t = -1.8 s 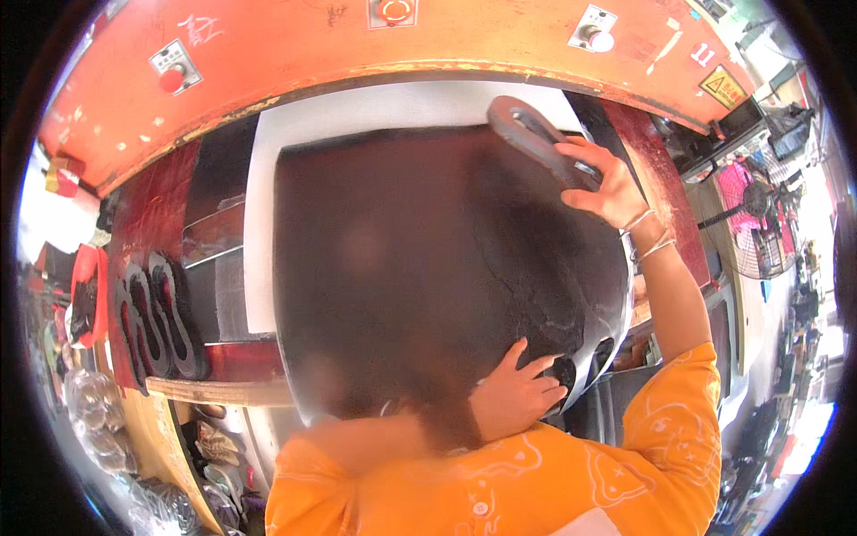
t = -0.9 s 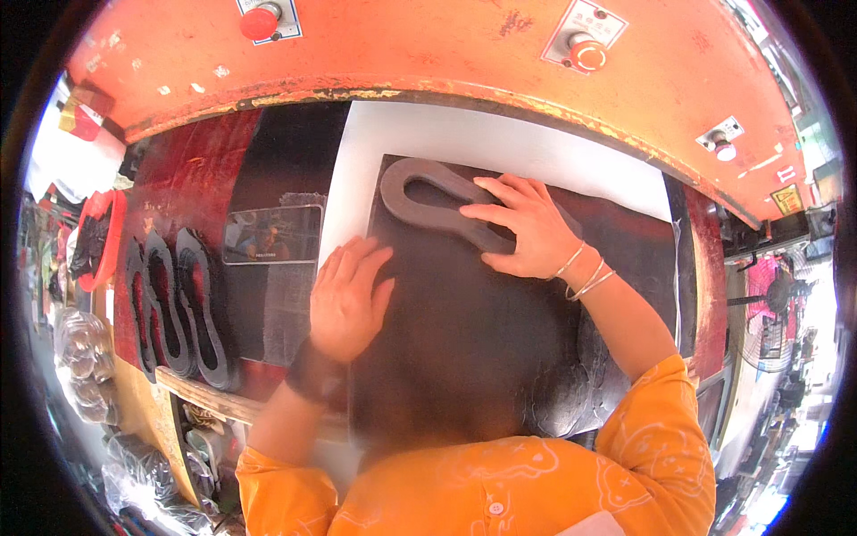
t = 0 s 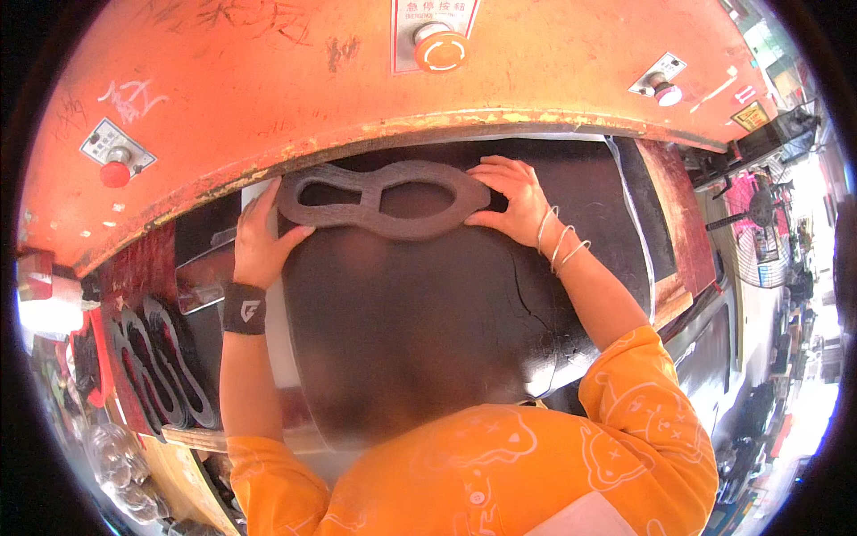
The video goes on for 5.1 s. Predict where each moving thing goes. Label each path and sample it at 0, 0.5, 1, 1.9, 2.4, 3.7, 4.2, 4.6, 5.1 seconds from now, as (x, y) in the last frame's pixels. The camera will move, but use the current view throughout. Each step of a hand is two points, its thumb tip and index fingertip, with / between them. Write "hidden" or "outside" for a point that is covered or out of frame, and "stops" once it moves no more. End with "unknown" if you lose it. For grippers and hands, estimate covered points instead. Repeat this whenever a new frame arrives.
sole-shaped metal cutting die: (382, 198) (409, 155) (409, 155) (409, 155) (384, 221) (536, 175) hidden hidden hidden
left hand: (302, 229)/(276, 178) (273, 338)/(243, 314) (272, 272)/(258, 256) (300, 335)/(275, 298) (327, 425)/(296, 392) (312, 413)/(284, 386) (282, 333)/(271, 325) (264, 296)/(240, 270) (266, 298)/(248, 273)
right hand: (470, 220)/(472, 174) (666, 115)/(699, 109) (636, 169)/(638, 166) (598, 201)/(599, 190) (419, 259)/(392, 189) (663, 183)/(664, 173) (645, 59)/(689, 62) (622, 201)/(619, 214) (620, 237)/(625, 245)

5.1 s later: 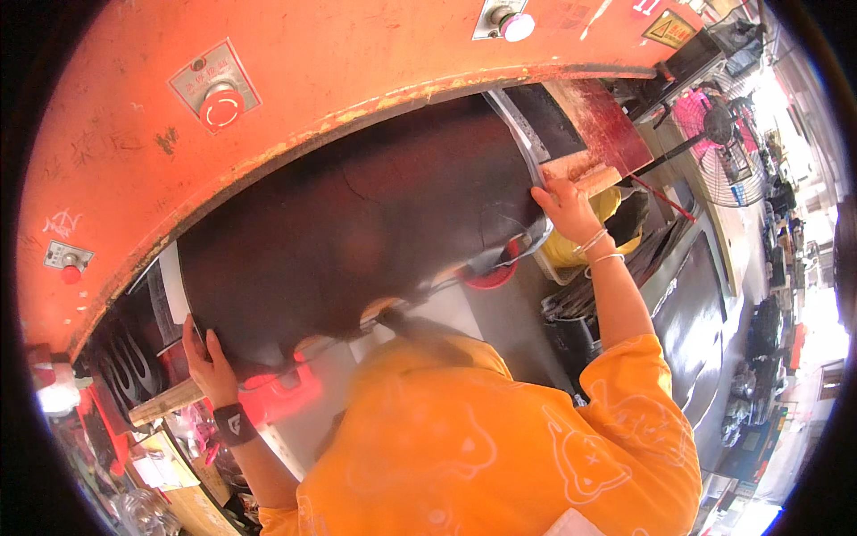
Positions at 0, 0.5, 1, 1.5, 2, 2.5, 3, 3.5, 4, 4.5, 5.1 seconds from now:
sole-shaped metal cutting die: hidden (410, 144) (552, 145) (588, 187) stops
black rubber sheet with sole cutouts: (362, 228) (362, 228) (362, 228) (362, 228) (391, 247) (377, 239) (371, 260) stops
stack of black rubber soles: hidden hidden hidden hidden hidden (548, 307) (306, 265) (499, 338) (223, 320) (304, 370) (361, 408)
left hand: (210, 335)/(192, 317) (272, 416)/(239, 395) (282, 434)/(253, 415) (251, 414)/(226, 397) (537, 341)/(556, 296) (542, 271)/(542, 255) (299, 276)/(279, 241) (493, 345)/(512, 316) (301, 334)/(257, 299) (322, 348)/(301, 312) (347, 413)/(340, 382)
right hand: (535, 191)/(546, 197) (446, 172)/(439, 114) (562, 184)/(580, 149) (601, 283)/(599, 287) (571, 308)/(556, 308) (577, 305)/(559, 310) (577, 327)/(573, 323) (526, 329)/(525, 335) (499, 364)/(494, 355) (482, 361)/(483, 354) (412, 398)/(420, 397)

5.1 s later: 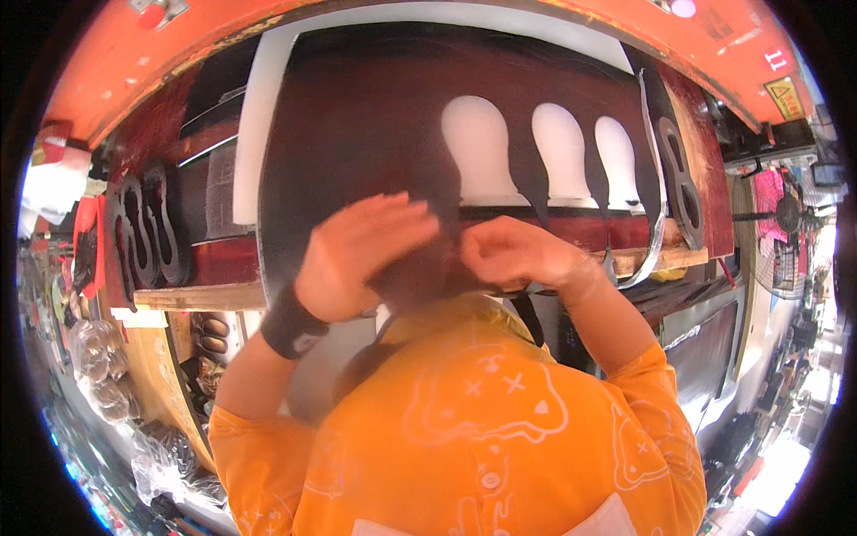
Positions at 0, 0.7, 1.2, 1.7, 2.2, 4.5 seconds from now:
black rubber sheet with sole cutouts: (435, 154) (435, 154) (435, 154) (435, 154) (453, 188) (457, 215)
stack of black rubber soles: (408, 261) (300, 243) (167, 99) (444, 123) (441, 154) outside
left hand: (386, 263)/(402, 219) (285, 275)/(290, 238) (152, 148)/(126, 97) (417, 145)/(433, 83) (437, 190)/(421, 119) unknown
right hand: (476, 269)/(480, 276) (367, 285)/(371, 284) (443, 319)/(419, 288) (460, 104)/(460, 81) (476, 115)/(451, 124) (664, 193)/(681, 183)

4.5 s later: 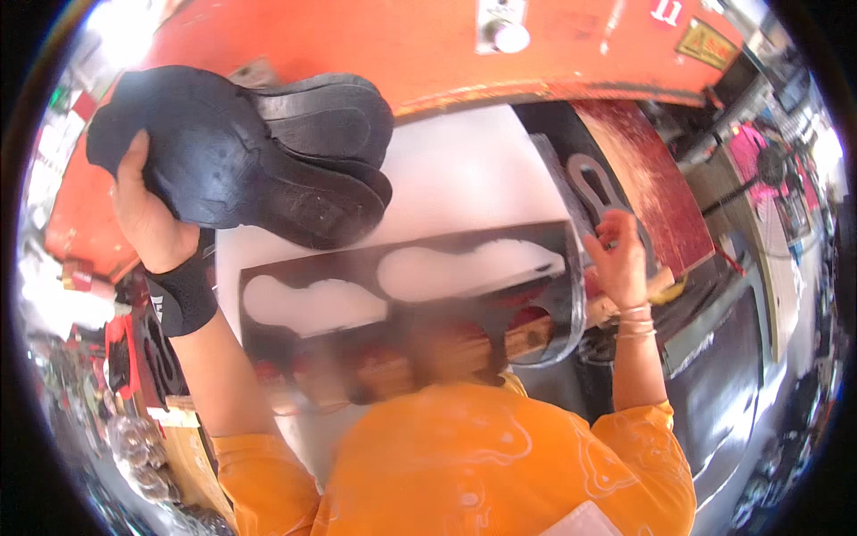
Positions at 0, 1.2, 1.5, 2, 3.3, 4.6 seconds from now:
stack of black rubber soles: (241, 154) (343, 263) (346, 262) (342, 238) (320, 199) (402, 196)
left hand: (155, 128)/(175, 108) (297, 279)/(287, 252) (301, 276)/(294, 253) (310, 254)/(300, 232) (318, 234)/(310, 224) (184, 280)/(213, 272)
right hand: (579, 243)/(598, 223) (394, 270)/(378, 226) (385, 244)/(381, 227) (386, 187)/(375, 194) (342, 202)/(351, 181) (435, 190)/(415, 160)

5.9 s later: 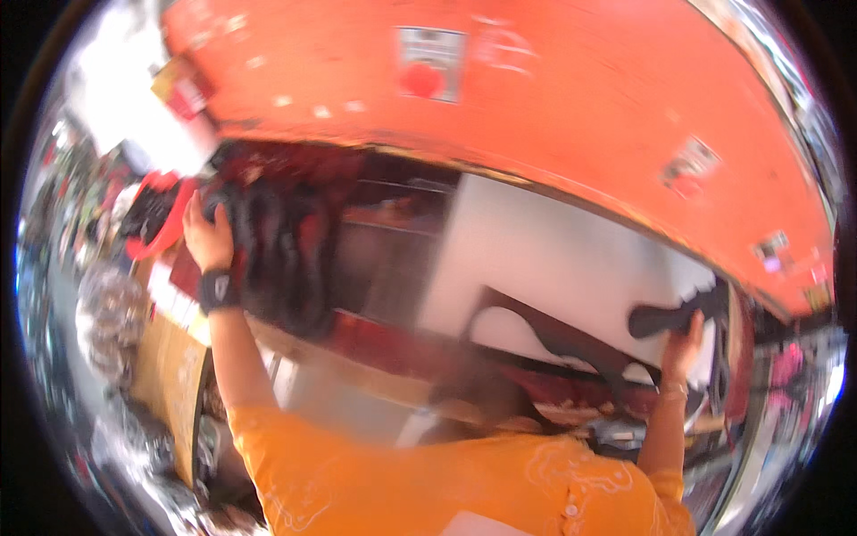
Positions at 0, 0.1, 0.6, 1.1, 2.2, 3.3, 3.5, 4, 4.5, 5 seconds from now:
black rubber sheet with sole cutouts: (556, 362) (556, 362) (569, 372) (594, 387) outside hidden outside outside outside outside
stack of black rubber soles: (676, 314) (677, 312) (674, 504) hidden hidden hidden hidden hidden hidden hidden
left hand: (228, 210)/(207, 193) (326, 220)/(317, 187) (472, 291)/(475, 277) (488, 303)/(469, 298) (649, 485)/(652, 491) unknown
right hand: (698, 316)/(691, 305) (698, 315)/(693, 304) (678, 499)/(675, 499) (672, 437)/(664, 434) unknown

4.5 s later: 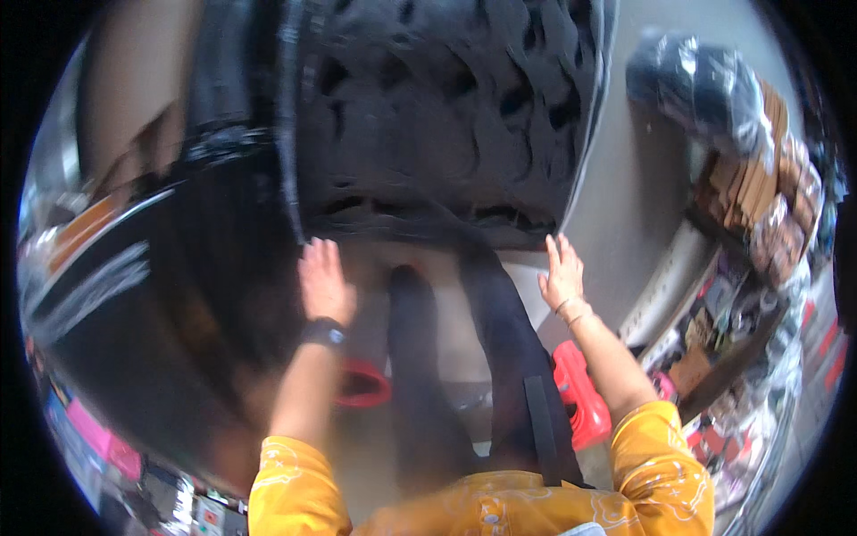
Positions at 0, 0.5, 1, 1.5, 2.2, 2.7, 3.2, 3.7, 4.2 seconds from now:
uncut black rubber sheet: (161, 322) (161, 322) (161, 322) (161, 322) (109, 285) (168, 263) (148, 298) (208, 323) (241, 320)
left hand: (346, 288)/(329, 243) (227, 460)/(215, 468) (194, 433)/(199, 434) (121, 398)/(120, 408) (119, 396)/(119, 404) (119, 406)/(113, 407) (128, 388)/(113, 381) (127, 389)/(112, 383) (141, 403)/(123, 400)
right hand: (540, 277)/(545, 240) (125, 277)/(104, 231) (80, 273)/(55, 225) (69, 370)/(65, 363) (80, 374)/(71, 366) (121, 444)/(119, 435) unknown

